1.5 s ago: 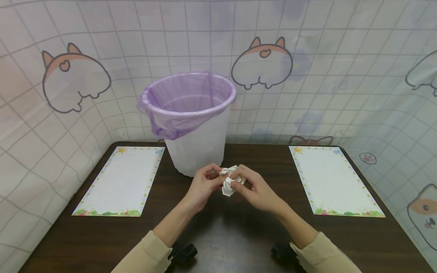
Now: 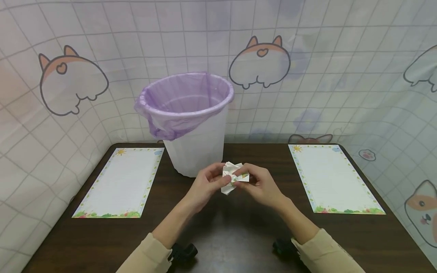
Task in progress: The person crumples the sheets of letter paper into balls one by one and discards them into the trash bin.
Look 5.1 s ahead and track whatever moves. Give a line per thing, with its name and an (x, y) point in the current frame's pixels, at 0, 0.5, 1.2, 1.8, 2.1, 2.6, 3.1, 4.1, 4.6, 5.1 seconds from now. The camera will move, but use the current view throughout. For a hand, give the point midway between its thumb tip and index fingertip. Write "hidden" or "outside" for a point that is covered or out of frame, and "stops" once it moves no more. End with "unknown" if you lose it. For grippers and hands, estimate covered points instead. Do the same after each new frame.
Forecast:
crumpled white letter paper ball: (233, 177) (235, 175) (234, 175) (232, 168) (233, 170) (236, 169) (232, 169) (232, 169) (233, 161) (232, 162)
left hand: (231, 171) (232, 171) (232, 169) (225, 167) (227, 167) (235, 171) (227, 166) (229, 169) (228, 162) (229, 163)
right hand: (234, 180) (237, 177) (237, 176) (232, 166) (234, 167) (239, 166) (235, 168) (233, 167) (234, 172) (239, 160)

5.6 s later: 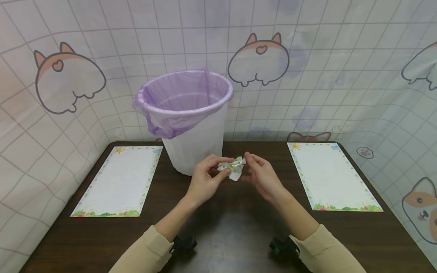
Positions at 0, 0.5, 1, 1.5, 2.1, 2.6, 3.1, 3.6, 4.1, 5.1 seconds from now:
crumpled white letter paper ball: (234, 168) (233, 170) (232, 172) (232, 171) (233, 169) (232, 170) (236, 164) (247, 151) (252, 131) (231, 81)
left hand: (232, 165) (230, 169) (229, 170) (233, 170) (231, 166) (228, 166) (225, 162) (197, 145) (137, 97) (147, 100)
right hand: (241, 157) (236, 164) (231, 165) (233, 165) (234, 162) (232, 166) (236, 161) (247, 149) (252, 130) (230, 84)

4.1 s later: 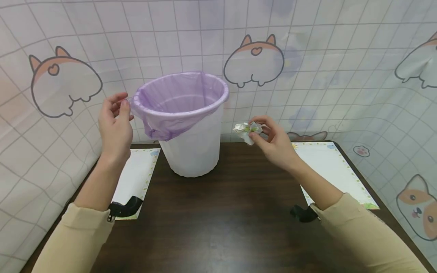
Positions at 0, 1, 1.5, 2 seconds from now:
crumpled white letter paper ball: (247, 131) (225, 82) (204, 79) hidden
left hand: (132, 100) (143, 102) stops
right hand: (248, 130) (225, 85) (210, 75) (217, 83)

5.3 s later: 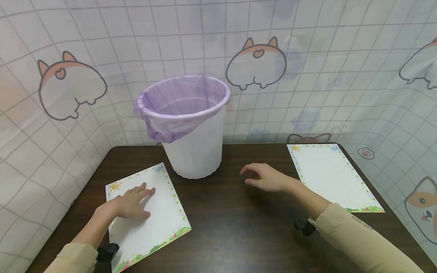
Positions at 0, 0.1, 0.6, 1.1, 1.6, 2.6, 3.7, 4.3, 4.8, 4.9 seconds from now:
letter paper with colorful border: (145, 215) (147, 216) (166, 222) (189, 229) (208, 226) (222, 219) (234, 212) (233, 215) (230, 216) (229, 216)
left hand: (155, 200) (153, 201) (169, 207) (183, 212) (197, 213) (210, 208) (191, 196) (191, 196) (196, 195) (197, 195)
right hand: (241, 176) (241, 177) (239, 181) (237, 191) (241, 194) (249, 177) (267, 188) (272, 183) (258, 188) (255, 189)

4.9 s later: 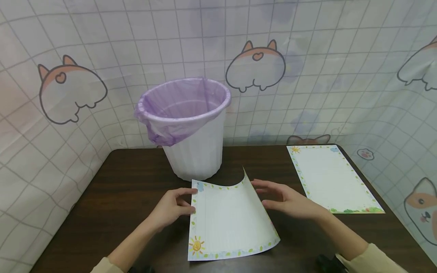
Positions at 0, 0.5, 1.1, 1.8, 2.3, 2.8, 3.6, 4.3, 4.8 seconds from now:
letter paper with colorful border: (230, 218) (229, 219) (230, 219) (239, 223) (233, 221) (233, 212) (228, 212) (227, 210) (232, 210)
left hand: (198, 198) (201, 196) (208, 193) (223, 204) (226, 203) (224, 191) (222, 189) (225, 191) (229, 194)
right hand: (255, 191) (242, 198) (240, 200) (238, 199) (241, 203) (240, 200) (238, 205) (230, 204) (236, 201)

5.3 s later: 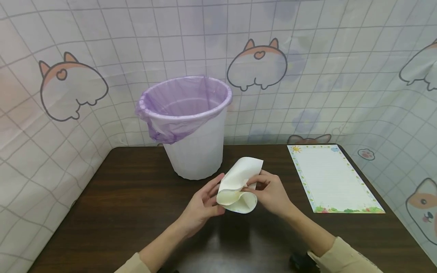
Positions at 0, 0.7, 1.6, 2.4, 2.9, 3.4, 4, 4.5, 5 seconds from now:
letter paper with colorful border: (239, 186) (235, 186) (236, 179) (234, 179) (235, 181) (237, 178) (240, 177) (239, 181) (236, 177)
left hand: (224, 187) (228, 187) (228, 183) (231, 181) (227, 180) (229, 178) (235, 179) (233, 180) (231, 175)
right hand: (243, 187) (236, 189) (237, 175) (237, 182) (240, 181) (235, 177) (242, 181) (242, 183) (239, 180)

